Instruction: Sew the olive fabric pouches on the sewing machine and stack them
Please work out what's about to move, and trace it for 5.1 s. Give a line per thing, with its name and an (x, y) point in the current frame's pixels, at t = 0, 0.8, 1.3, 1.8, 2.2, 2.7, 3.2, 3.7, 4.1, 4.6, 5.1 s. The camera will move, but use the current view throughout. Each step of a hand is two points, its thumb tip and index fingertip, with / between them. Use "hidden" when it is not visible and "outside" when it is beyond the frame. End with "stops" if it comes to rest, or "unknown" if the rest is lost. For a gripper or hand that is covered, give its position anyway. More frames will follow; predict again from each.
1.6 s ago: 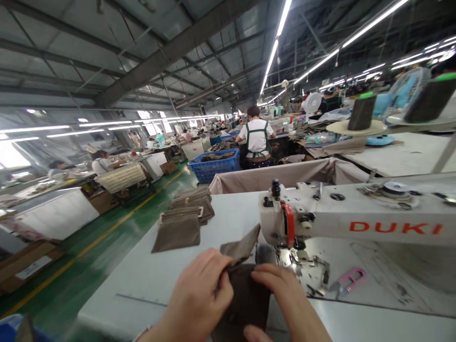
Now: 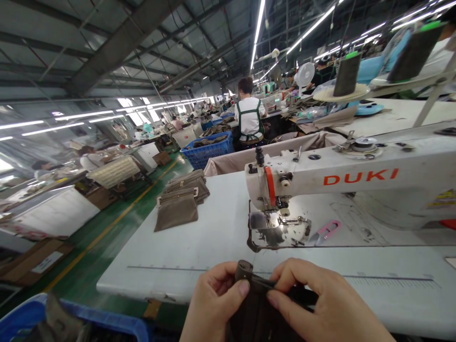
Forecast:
olive fabric zipper pouch: (255, 306) (237, 230) (242, 234) (242, 235) (241, 233) (243, 232) (243, 231) (244, 223) (244, 223) (243, 219) (239, 207)
left hand: (253, 283)/(250, 275) (257, 212)/(259, 209) (267, 229)/(273, 225) (266, 227)/(271, 224) (267, 232)/(272, 226) (262, 251)/(274, 237) (266, 248)/(279, 240) (269, 241)/(277, 237) (269, 243)/(277, 241) (268, 235)/(275, 236) (266, 223)/(270, 223)
right hand: (277, 293)/(280, 301) (270, 238)/(263, 238) (280, 248)/(269, 241) (281, 248)/(269, 240) (281, 249)/(268, 241) (292, 227)/(291, 225) (282, 255)/(276, 258) (284, 248)/(275, 250) (287, 248)/(280, 250) (286, 244)/(272, 238) (285, 241)/(273, 231)

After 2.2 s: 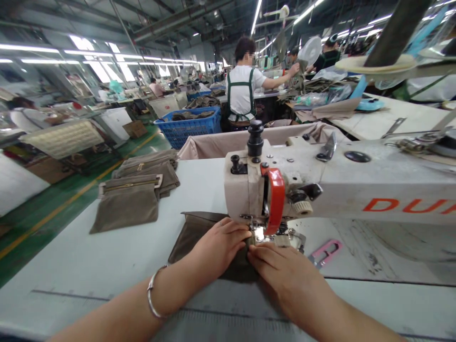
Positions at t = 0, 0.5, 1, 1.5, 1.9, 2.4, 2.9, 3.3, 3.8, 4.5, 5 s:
olive fabric zipper pouch: (212, 247) (216, 247) (215, 247) (217, 236) (218, 235) (217, 230) (214, 210) (212, 214) (237, 293) (230, 291) (218, 285)
left hand: (248, 249)/(255, 239) (238, 276)/(256, 258) (243, 272)/(261, 262) (250, 266)/(260, 258) (249, 268)/(259, 265) (249, 258)/(258, 257) (247, 233)/(252, 233) (246, 234)/(252, 234) (237, 257)/(256, 245) outside/(259, 334) (196, 308)/(205, 283)
right hand: (263, 273)/(247, 260) (279, 242)/(278, 238) (265, 290)/(255, 291) (268, 279)/(256, 279) (273, 278)/(262, 278) (272, 270)/(254, 260) (269, 262)/(255, 246) (270, 262)/(257, 248) (270, 264)/(255, 249) (275, 295)/(264, 297) (246, 274)/(248, 254)

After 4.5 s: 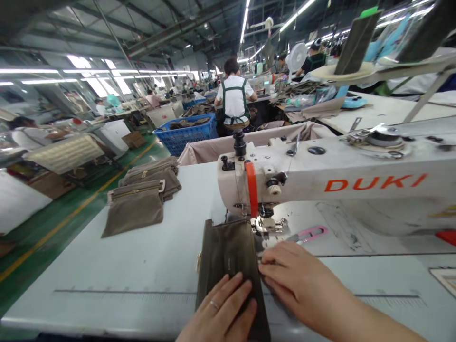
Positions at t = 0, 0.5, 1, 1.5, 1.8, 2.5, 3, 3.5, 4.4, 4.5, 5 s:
olive fabric zipper pouch: (231, 274) (221, 268) (232, 275) (233, 274) (233, 279) (231, 262) (228, 239) (226, 220) (220, 203) (217, 206) (216, 250)
left hand: (242, 319)/(257, 305) (202, 285)/(209, 267) (247, 331)/(253, 314) (254, 335)/(265, 330) (259, 341)/(265, 331) (256, 316)/(256, 320) (250, 278)/(257, 279) (249, 247)/(254, 246) (244, 223)/(248, 225) (245, 226)/(249, 228) (242, 279)/(247, 248)
right hand: (270, 274)/(261, 276) (245, 258)/(245, 241) outside outside outside unknown

